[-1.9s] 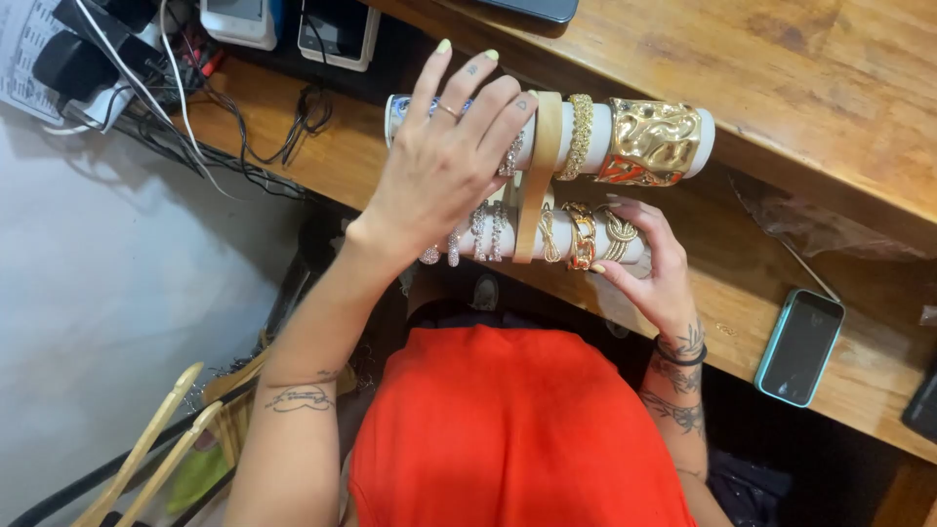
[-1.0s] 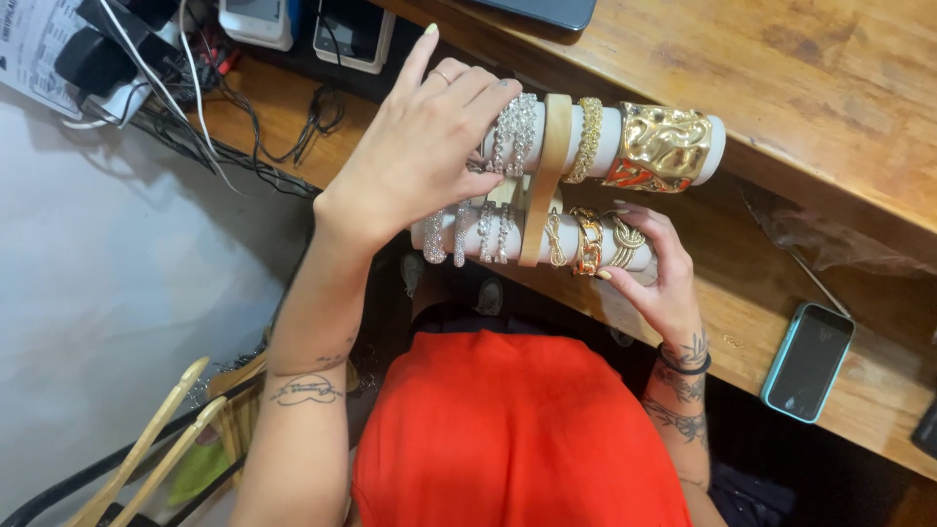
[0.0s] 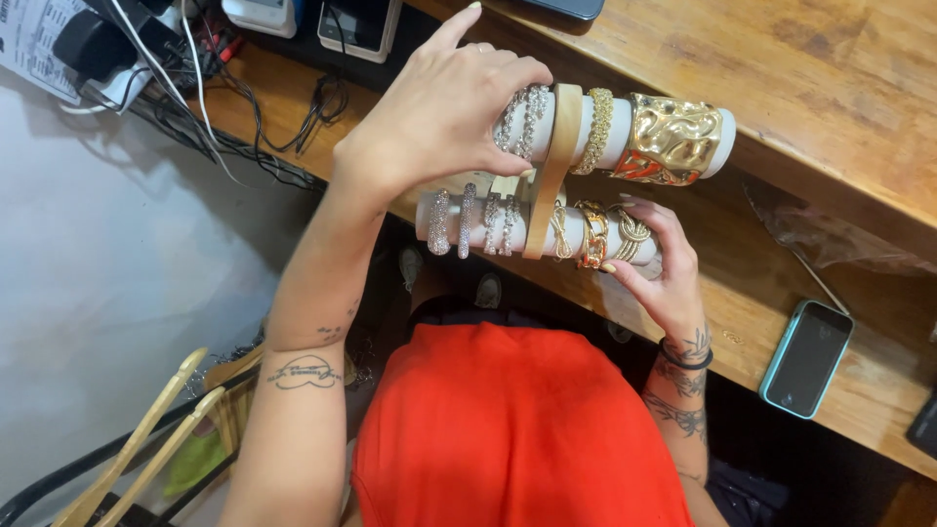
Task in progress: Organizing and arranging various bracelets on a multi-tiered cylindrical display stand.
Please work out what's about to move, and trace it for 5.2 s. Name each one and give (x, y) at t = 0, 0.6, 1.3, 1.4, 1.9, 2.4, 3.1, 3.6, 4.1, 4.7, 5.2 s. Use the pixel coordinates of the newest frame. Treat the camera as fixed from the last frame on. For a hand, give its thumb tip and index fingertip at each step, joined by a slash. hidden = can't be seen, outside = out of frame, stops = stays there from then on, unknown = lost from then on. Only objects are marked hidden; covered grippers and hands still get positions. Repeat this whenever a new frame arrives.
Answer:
gold beaded bracelet: (596, 132) (596, 132) (596, 132) (596, 132) (596, 132) (596, 132) (616, 142) (617, 145) (616, 145) (611, 140) (607, 133)
left hand: (524, 176)/(541, 82) (525, 186)/(550, 76) (459, 189)/(449, 64) (453, 172)/(449, 76) (450, 162)/(456, 89) (480, 171)/(468, 74) (622, 173)/(654, 75) (657, 87)/(637, 66) (603, 191)/(638, 101) (604, 191)/(646, 86) (570, 284)/(572, 272)
right hand: (604, 261)/(629, 211) (606, 263)/(631, 212) (607, 262)/(629, 210) (607, 261)/(632, 210) (605, 262)/(630, 211) (669, 264)/(659, 208) (643, 262)/(631, 216) (643, 259)/(630, 215) (645, 257)/(629, 212) (648, 263)/(635, 206) (659, 242)/(668, 214)

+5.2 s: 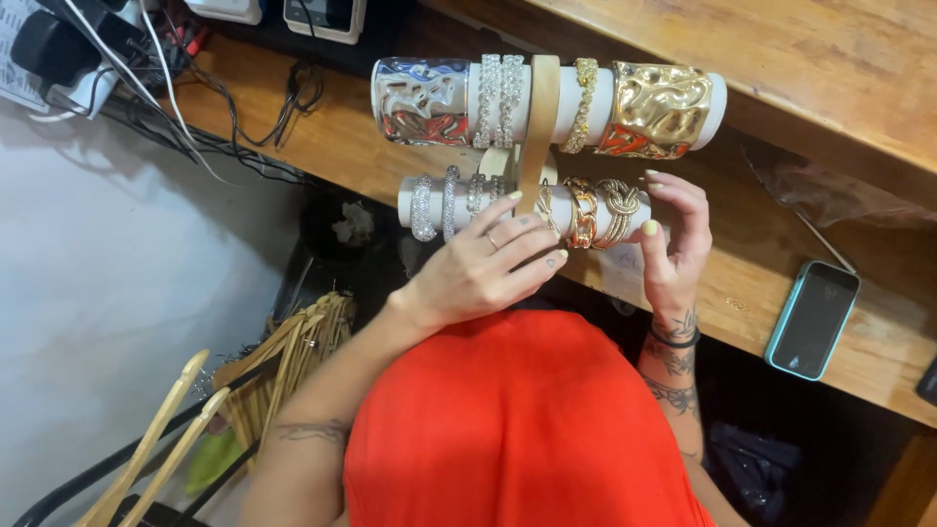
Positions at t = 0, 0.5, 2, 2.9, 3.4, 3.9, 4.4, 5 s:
two-tier bracelet display stand: (534, 149) (535, 148) (532, 146) (535, 150) (535, 150) (535, 151) (534, 150) (548, 169)
left hand: (556, 269)/(558, 256) (560, 247)/(568, 228) (561, 246)/(587, 196) (442, 219)/(438, 210) (446, 254)/(421, 175) (444, 250)/(435, 178) (491, 236)/(489, 207) (498, 251)/(501, 221)
right hand: (648, 218)/(656, 188) (628, 221)/(632, 189) (587, 253)/(618, 222) (644, 269)/(643, 220) (620, 248)/(623, 204) stops

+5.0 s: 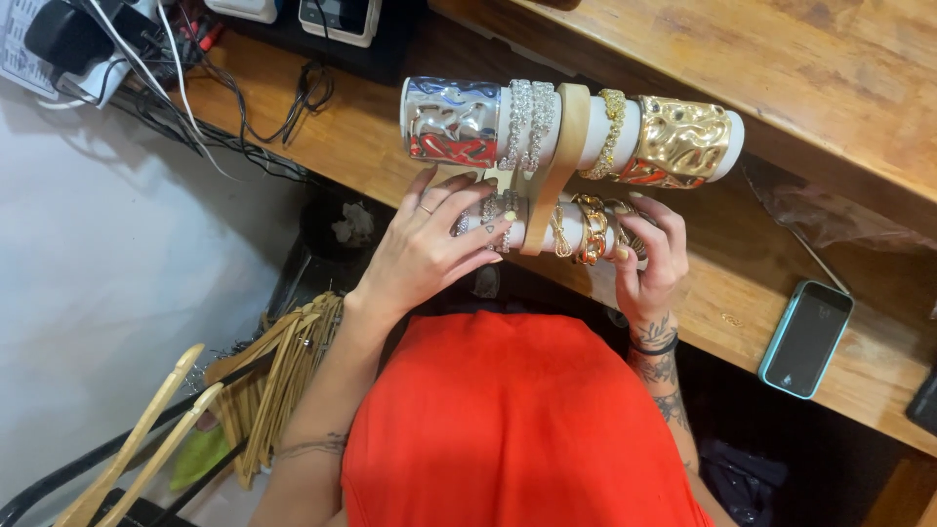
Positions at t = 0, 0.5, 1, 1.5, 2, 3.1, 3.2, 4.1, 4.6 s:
two-tier bracelet display stand: (555, 171) (551, 172) (542, 165) (542, 164) (546, 157) (543, 157) (544, 155) (546, 167) (545, 164)
left hand: (501, 252)/(506, 222) (506, 259)/(505, 219) (494, 262)/(492, 242) (496, 285)/(504, 240) (486, 289)/(489, 228) (490, 248)/(482, 193) (496, 248)/(495, 196) (544, 199)/(523, 81) (507, 222)/(513, 190)
right hand: (623, 250)/(622, 212) (614, 249)/(618, 207) (611, 242)/(611, 202) (612, 237)/(613, 196) (619, 233)/(616, 190) (619, 229)/(616, 190) (620, 229)/(614, 189) (628, 232)/(617, 199) (624, 234)/(614, 198)

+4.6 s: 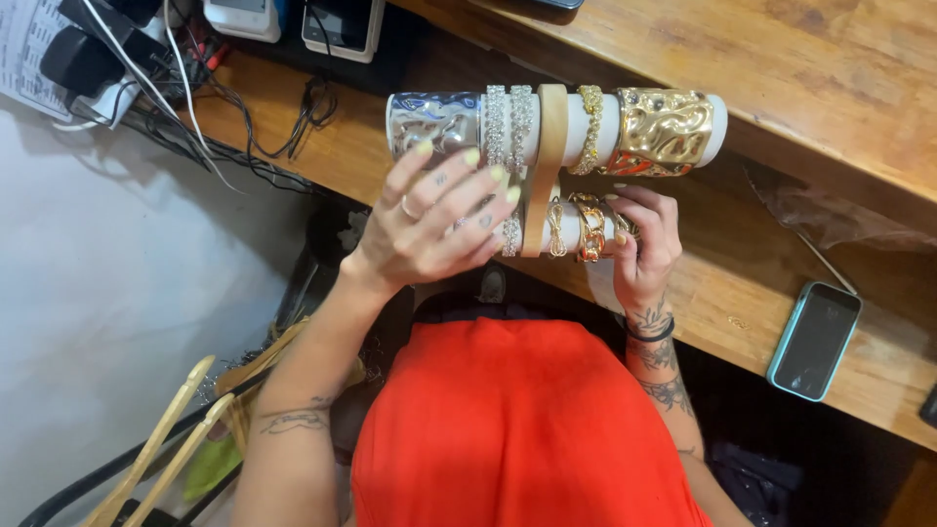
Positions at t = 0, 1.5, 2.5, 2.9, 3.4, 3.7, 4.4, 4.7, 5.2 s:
left hand: (508, 228)/(513, 197) (509, 227)/(531, 181) (511, 233)/(528, 166) (642, 215)/(660, 93) (568, 287)/(605, 198) (594, 282)/(628, 177) (586, 178)/(643, 90) (594, 203)/(655, 91) (656, 128)/(687, 96)

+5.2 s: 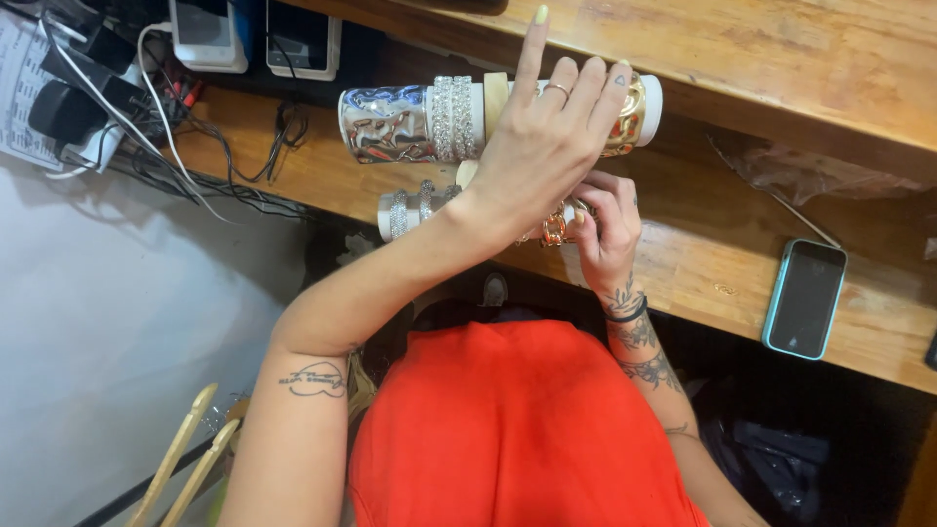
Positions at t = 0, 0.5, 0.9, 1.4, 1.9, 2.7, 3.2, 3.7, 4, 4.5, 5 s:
gold knot bracelet: (577, 217) (577, 217) (577, 217) (577, 217) (577, 217) (577, 217) (587, 200) (588, 207) (605, 205) (673, 141) (636, 93)
wide hammered gold cuff: (602, 113) (586, 112) (589, 112) (572, 107) stops
left hand: (596, 97)/(619, 62) (578, 84)/(603, 65) (564, 94)/(604, 62) (511, 171)/(485, 89) (361, 230)/(360, 187) (369, 232)/(371, 188) (373, 221)/(388, 183) (376, 220)/(390, 183) (374, 216)/(387, 183) (375, 214)/(390, 186) (378, 221)/(393, 192)
right hand: (584, 212)/(574, 193) (582, 216)/(570, 187) (585, 218)/(573, 184) (595, 223)/(591, 176) (644, 221)/(628, 179) (630, 209)/(639, 159) (570, 236)/(587, 163) (573, 245)/(582, 185) (587, 235)/(598, 181) (648, 175)/(697, 101) (629, 134)/(664, 41)

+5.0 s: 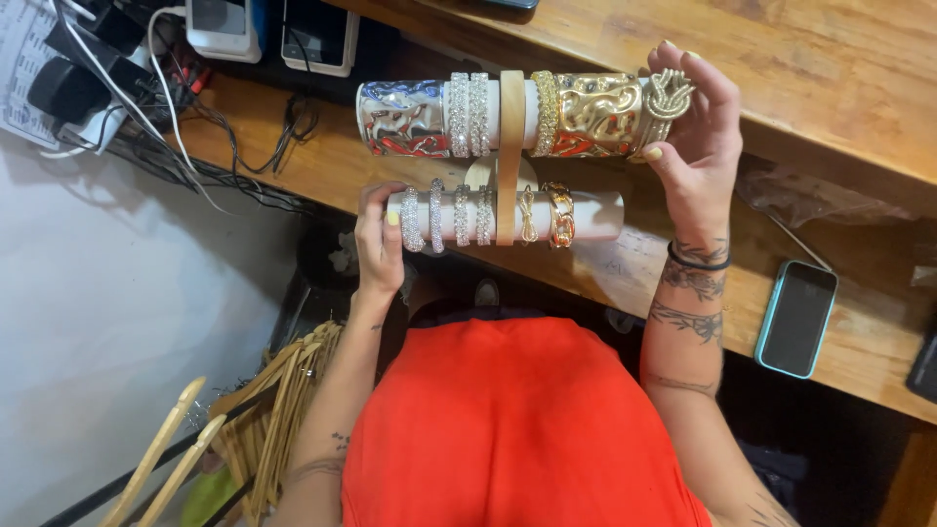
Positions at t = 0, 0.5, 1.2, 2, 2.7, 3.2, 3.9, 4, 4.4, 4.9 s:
gold knot bracelet: (663, 108) (658, 109) (656, 119) (676, 131) (671, 237) (628, 224) (596, 225) (590, 230) (590, 230) hidden
left hand: (389, 219)/(403, 191) (387, 213)/(404, 187) (387, 215)/(404, 188) (385, 213)/(404, 189) (383, 212)/(401, 186) (379, 209)/(402, 182) stops
right hand: (649, 148)/(689, 59) (671, 143)/(674, 59) (626, 158)/(672, 79) (664, 157)/(697, 105) (664, 257)/(685, 231) (612, 248)/(630, 220) (558, 271)/(584, 205) (542, 283)/(582, 209) (542, 254)/(539, 235) (516, 250)/(520, 198)

